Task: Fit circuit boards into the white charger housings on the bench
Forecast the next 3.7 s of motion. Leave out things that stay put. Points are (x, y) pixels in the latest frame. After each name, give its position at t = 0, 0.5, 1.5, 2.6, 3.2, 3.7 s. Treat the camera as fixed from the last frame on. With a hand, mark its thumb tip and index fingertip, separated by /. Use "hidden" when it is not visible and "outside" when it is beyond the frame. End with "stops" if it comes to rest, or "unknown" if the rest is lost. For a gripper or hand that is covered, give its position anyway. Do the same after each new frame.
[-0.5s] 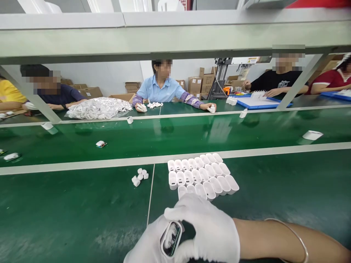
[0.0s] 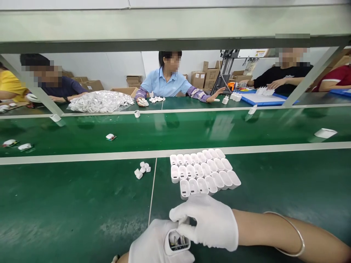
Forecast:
white charger housing: (178, 243) (182, 246) (203, 222) hidden (295, 127) (295, 127)
circuit board with white pad: (178, 241) (180, 246) (181, 213) hidden hidden hidden
left hand: (193, 253)/outside (190, 244)/(188, 248) (185, 224)/(182, 208) (223, 258)/(222, 244) (214, 253)/(224, 239) (218, 244)/(222, 229)
right hand: (187, 224)/(185, 234) (187, 239)/(177, 234) (190, 230)/(202, 233) (218, 134)/(220, 126) (219, 135)/(220, 127) (218, 135)/(219, 129)

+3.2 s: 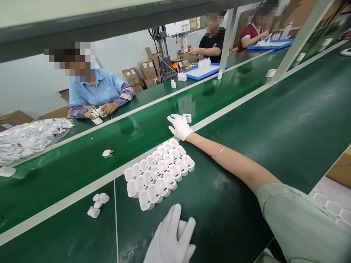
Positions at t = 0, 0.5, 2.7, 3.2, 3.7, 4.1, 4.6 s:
white charger housing: (132, 188) (132, 188) (132, 188) (132, 188) (132, 188) (132, 188) (116, 203)
circuit board with white pad: (108, 153) (108, 153) (120, 145) (114, 143) (104, 139) (76, 139) (69, 156)
left hand: (191, 244)/(196, 225) (189, 237)/(191, 218) unknown
right hand: (170, 127)/(169, 119) (171, 127)/(169, 120) (136, 141)/(140, 136) unknown

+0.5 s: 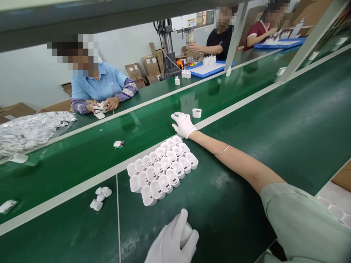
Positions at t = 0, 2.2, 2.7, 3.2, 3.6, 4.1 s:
white charger housing: (135, 184) (135, 184) (135, 184) (135, 184) (135, 184) (118, 197)
circuit board with white pad: (118, 144) (126, 140) (121, 136) (113, 132) (91, 130) (82, 147)
right hand: (173, 124)/(172, 117) (139, 136)/(143, 132) unknown

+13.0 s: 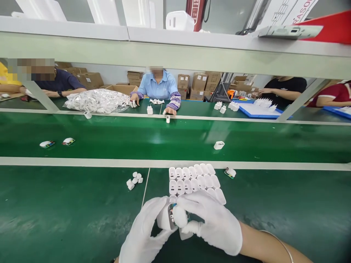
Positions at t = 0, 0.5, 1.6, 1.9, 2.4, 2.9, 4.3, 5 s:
white charger housing: (166, 218) (167, 218) (172, 230) (175, 243) (179, 247) (179, 248) (218, 147) (218, 147)
white charger housing: (173, 199) (173, 199) (173, 199) (173, 199) (173, 199) (173, 199) (171, 214) (157, 228)
circuit board with white pad: (179, 216) (178, 218) (174, 229) (172, 242) (177, 247) (176, 248) hidden hidden
circuit board with white pad: (230, 173) (230, 173) (230, 173) (230, 173) (230, 173) (230, 173) (231, 172) (168, 229)
left hand: (167, 220)/(167, 200) (168, 224)/(167, 200) (173, 234)/(165, 195) (176, 249)/(164, 197) (180, 256)/(169, 199) (182, 254)/(186, 224) (171, 216)/(168, 196) (155, 213)/(150, 199)
right hand: (184, 230)/(187, 227) (184, 228)/(185, 228) (171, 240)/(166, 217) (186, 222)/(190, 243) (177, 231)/(174, 241) (181, 237)/(181, 245) (228, 173)/(228, 167) (172, 244)/(175, 221)

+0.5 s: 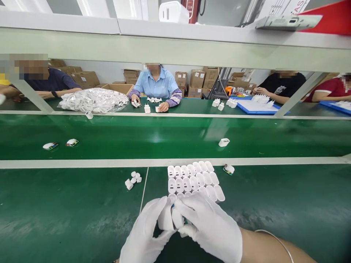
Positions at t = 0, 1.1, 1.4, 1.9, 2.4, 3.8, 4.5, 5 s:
white charger housing: (166, 217) (174, 230) (177, 243) (182, 244) (182, 244) (259, 146) stops
white charger housing: (172, 197) (172, 197) (172, 197) (172, 197) (172, 197) (170, 213) (155, 229) (160, 227)
circuit board with white pad: (177, 216) (173, 227) (172, 240) (177, 245) (176, 246) hidden hidden hidden
circuit board with white pad: (229, 169) (229, 169) (229, 169) (229, 169) (229, 169) (230, 169) (166, 229) (168, 229)
left hand: (167, 222)/(166, 199) (173, 232)/(164, 194) (176, 246)/(162, 195) (180, 253)/(168, 198) (182, 251)/(185, 221) (170, 215)/(166, 195) (154, 213)/(148, 199) (153, 214)/(152, 202)
right hand: (183, 227)/(184, 226) (171, 239)/(165, 216) (185, 220)/(189, 241) (176, 229)/(173, 239) (181, 235)/(180, 243) (226, 170)/(226, 163) (171, 243)/(173, 220) (171, 243)/(180, 240)

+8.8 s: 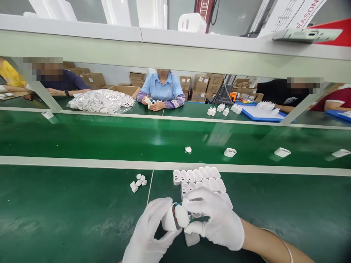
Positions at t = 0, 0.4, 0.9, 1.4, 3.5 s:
white charger housing: (170, 218) (171, 219) (169, 218) (175, 233) hidden
circuit board with white pad: (182, 216) (182, 215) (178, 214) (185, 231) (188, 249)
left hand: (171, 222)/(170, 204) (171, 223)/(171, 205) (172, 223)/(169, 203) (174, 235)/(170, 201) unknown
right hand: (185, 228)/(189, 225) (184, 225)/(189, 223) (181, 238)/(179, 216) (185, 224)/(180, 228) (180, 248)/(177, 237)

